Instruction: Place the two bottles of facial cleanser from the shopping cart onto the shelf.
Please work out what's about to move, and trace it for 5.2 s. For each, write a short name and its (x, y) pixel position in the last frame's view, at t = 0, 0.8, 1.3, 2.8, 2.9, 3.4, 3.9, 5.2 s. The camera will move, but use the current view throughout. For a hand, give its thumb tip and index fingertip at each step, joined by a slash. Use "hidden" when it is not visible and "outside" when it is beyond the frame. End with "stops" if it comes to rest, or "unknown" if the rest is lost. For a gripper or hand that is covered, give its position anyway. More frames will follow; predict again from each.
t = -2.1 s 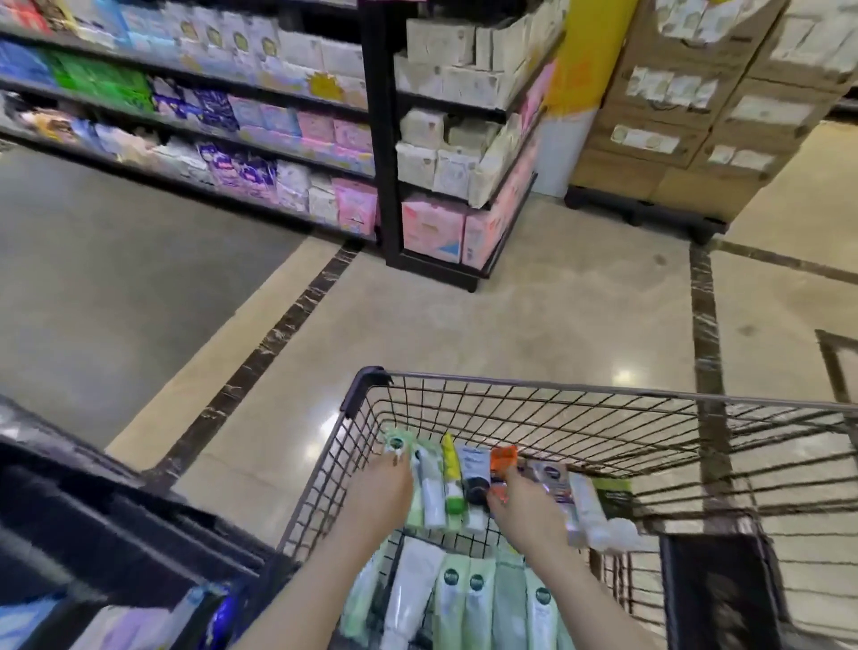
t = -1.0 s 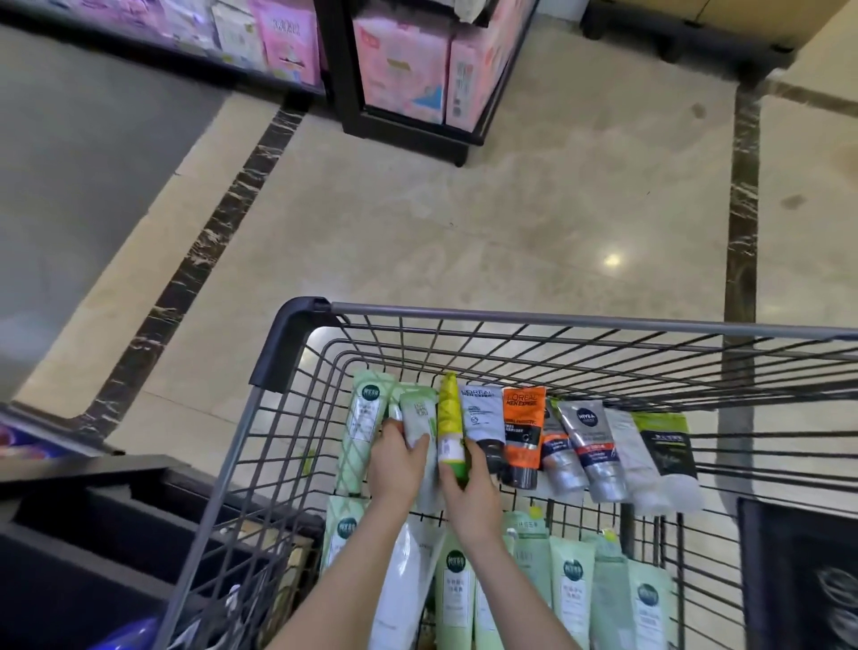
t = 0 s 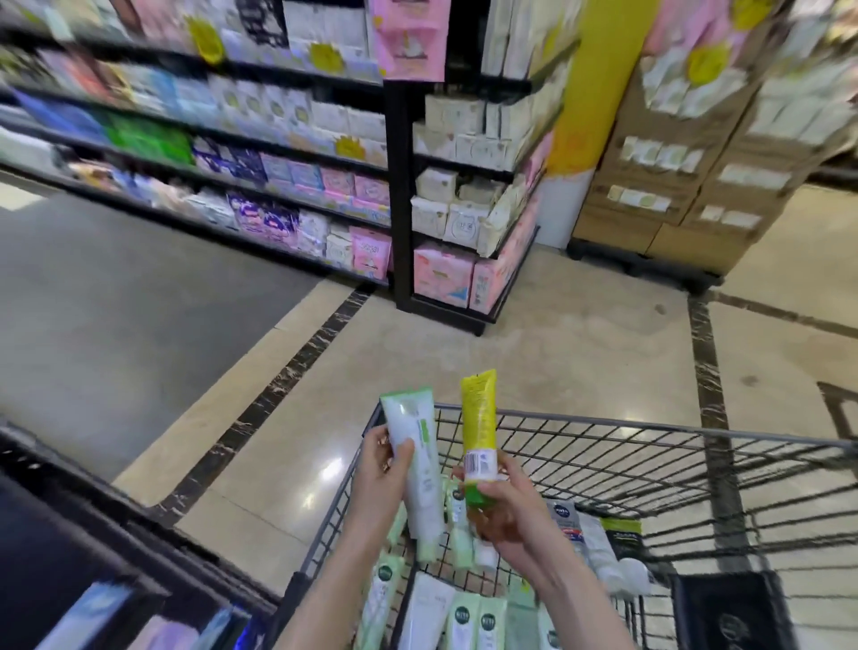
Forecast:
white cleanser tube with light green top: (417, 462) outside hidden hidden hidden hidden hidden hidden
yellow cleanser tube with green cap: (479, 436) (267, 577) hidden hidden hidden hidden hidden hidden
right hand: (463, 497)/(469, 452) outside/(274, 569) unknown

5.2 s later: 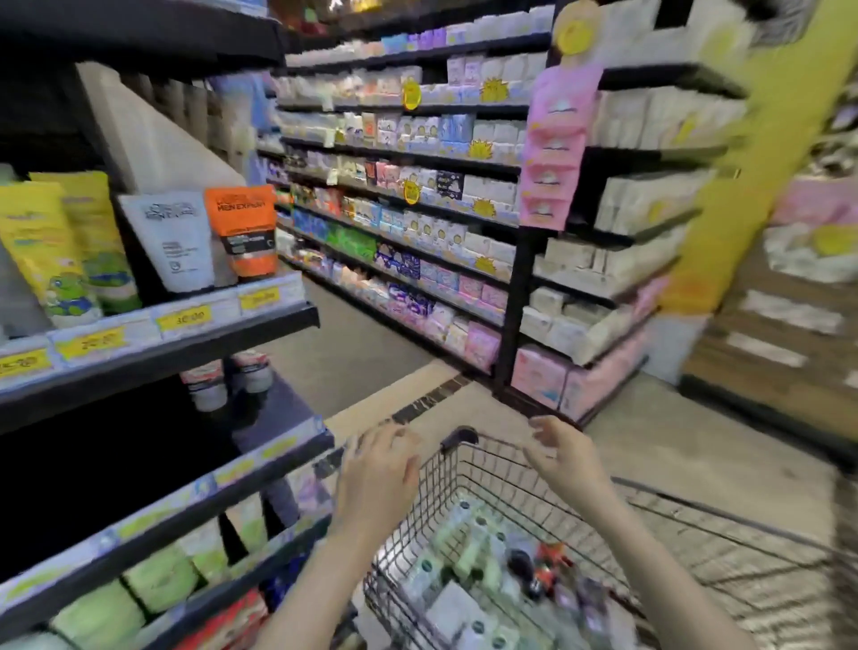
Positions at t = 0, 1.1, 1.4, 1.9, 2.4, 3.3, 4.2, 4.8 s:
pale blue L'Oreal Men Expert tube: hidden (525, 553) (525, 553) (523, 544) (533, 504) (504, 382) (214, 281) (158, 218)
orange L'Oreal Men Expert tube: (547, 568) (547, 568) (547, 568) (550, 562) (578, 535) (576, 400) (344, 285) (293, 210)
left hand: (414, 458)/(415, 451) (516, 544)/(505, 549) (527, 548)/(518, 568) (527, 548)/(515, 550) (536, 515)/(528, 512) (513, 397)/(497, 380) (232, 302)/(197, 282) (176, 237)/(130, 220)
right hand: (522, 450)/(526, 427) (552, 562)/(564, 583) (547, 561)/(551, 568) (553, 563)/(555, 562) (592, 527)/(594, 527) (572, 403)/(576, 374) (329, 301)/(326, 277) (269, 222)/(279, 194)

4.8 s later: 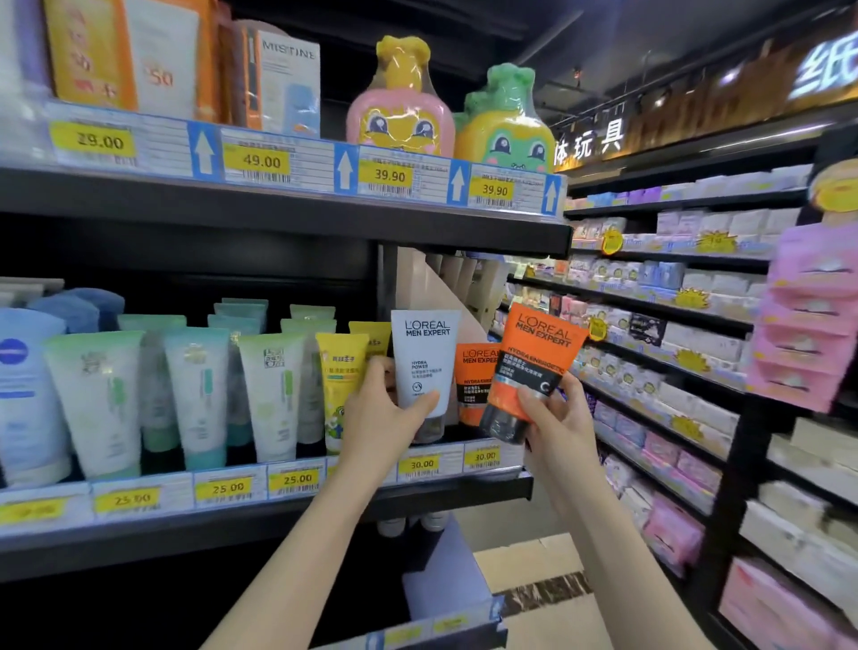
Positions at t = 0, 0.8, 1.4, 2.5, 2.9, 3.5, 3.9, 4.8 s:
pale blue L'Oreal Men Expert tube: (425, 371) (430, 391) (422, 397) stops
orange L'Oreal Men Expert tube: (530, 373) (496, 373) (481, 385) (486, 389) stops
left hand: (434, 390)/(405, 369) (442, 417)/(406, 395) (434, 422)/(394, 397) (410, 472)/(384, 451) (406, 503)/(381, 457) (561, 605)/(554, 576) outside outside
right hand: (515, 389)/(529, 363) (489, 389)/(500, 361) (474, 405)/(485, 379) (487, 416)/(493, 389) (489, 413)/(494, 390) (696, 599)/(705, 575) outside outside

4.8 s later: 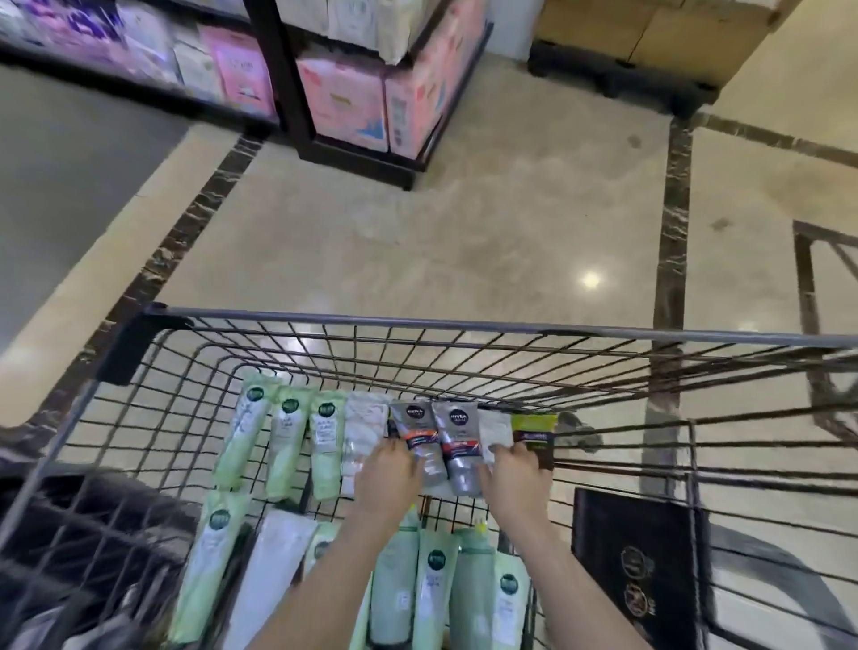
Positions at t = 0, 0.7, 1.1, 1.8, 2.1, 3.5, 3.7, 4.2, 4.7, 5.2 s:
silver Nivea Men tube with orange stripe: (420, 438) (396, 436) (363, 432) hidden hidden hidden hidden hidden hidden hidden
silver Nivea Men tube with red stripe: (460, 444) (444, 435) (431, 435) hidden hidden hidden hidden hidden hidden hidden
left hand: (419, 450)/(409, 449) (420, 452)/(392, 447) (387, 456)/(350, 440) unknown
right hand: (483, 455)/(491, 443) (440, 459)/(470, 438) (413, 471)/(434, 455) unknown

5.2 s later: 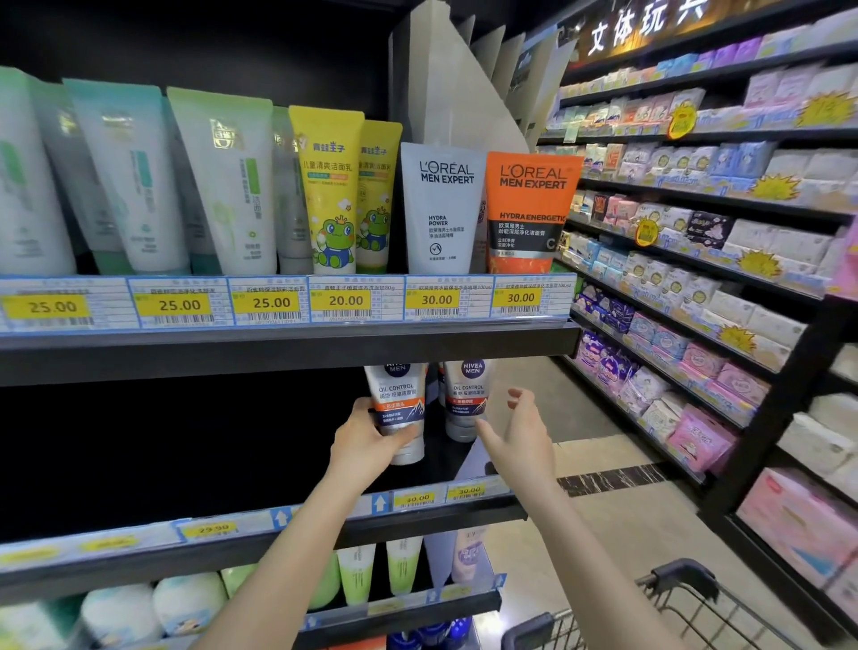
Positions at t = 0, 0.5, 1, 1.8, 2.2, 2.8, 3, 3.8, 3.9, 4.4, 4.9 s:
left hand: (418, 424)/(383, 400) (423, 417)/(394, 390) (420, 427)/(395, 399) (611, 541)/(605, 500) outside outside outside outside outside outside outside
right hand: (477, 414)/(511, 387) (466, 440)/(492, 403) (467, 444)/(494, 409) (685, 575)/(691, 533) outside outside outside outside outside outside outside

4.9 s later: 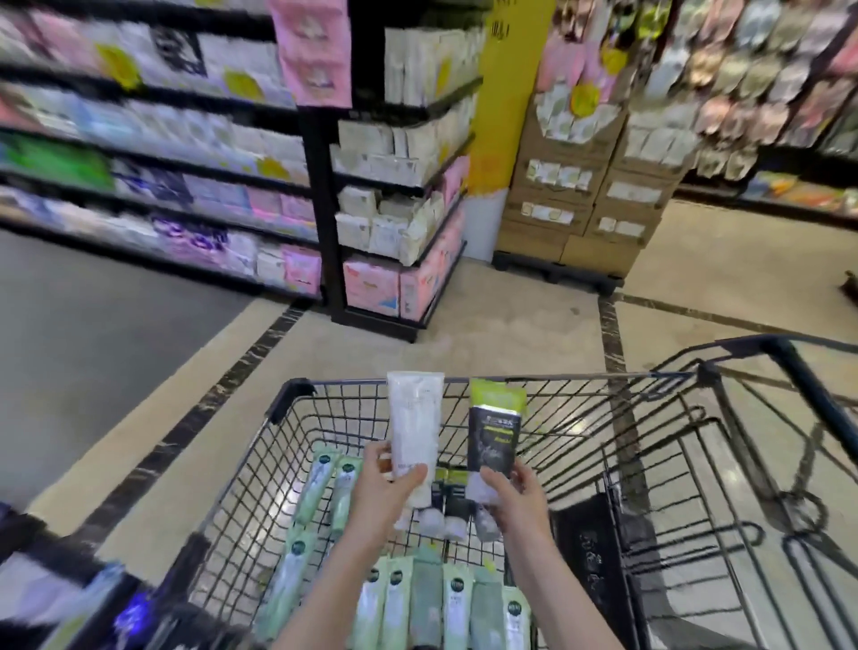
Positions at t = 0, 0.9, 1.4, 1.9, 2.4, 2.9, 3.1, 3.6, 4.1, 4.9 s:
plain white cleanser tube: (414, 433) outside hidden hidden hidden hidden hidden hidden hidden outside
black and lime green cleanser tube: (493, 438) (210, 443) outside outside outside outside outside outside outside outside
left hand: (425, 465)/(398, 441) (61, 599)/outside outside unknown
right hand: (476, 472)/(497, 459) (209, 522)/(218, 475) outside outside outside outside outside outside outside outside

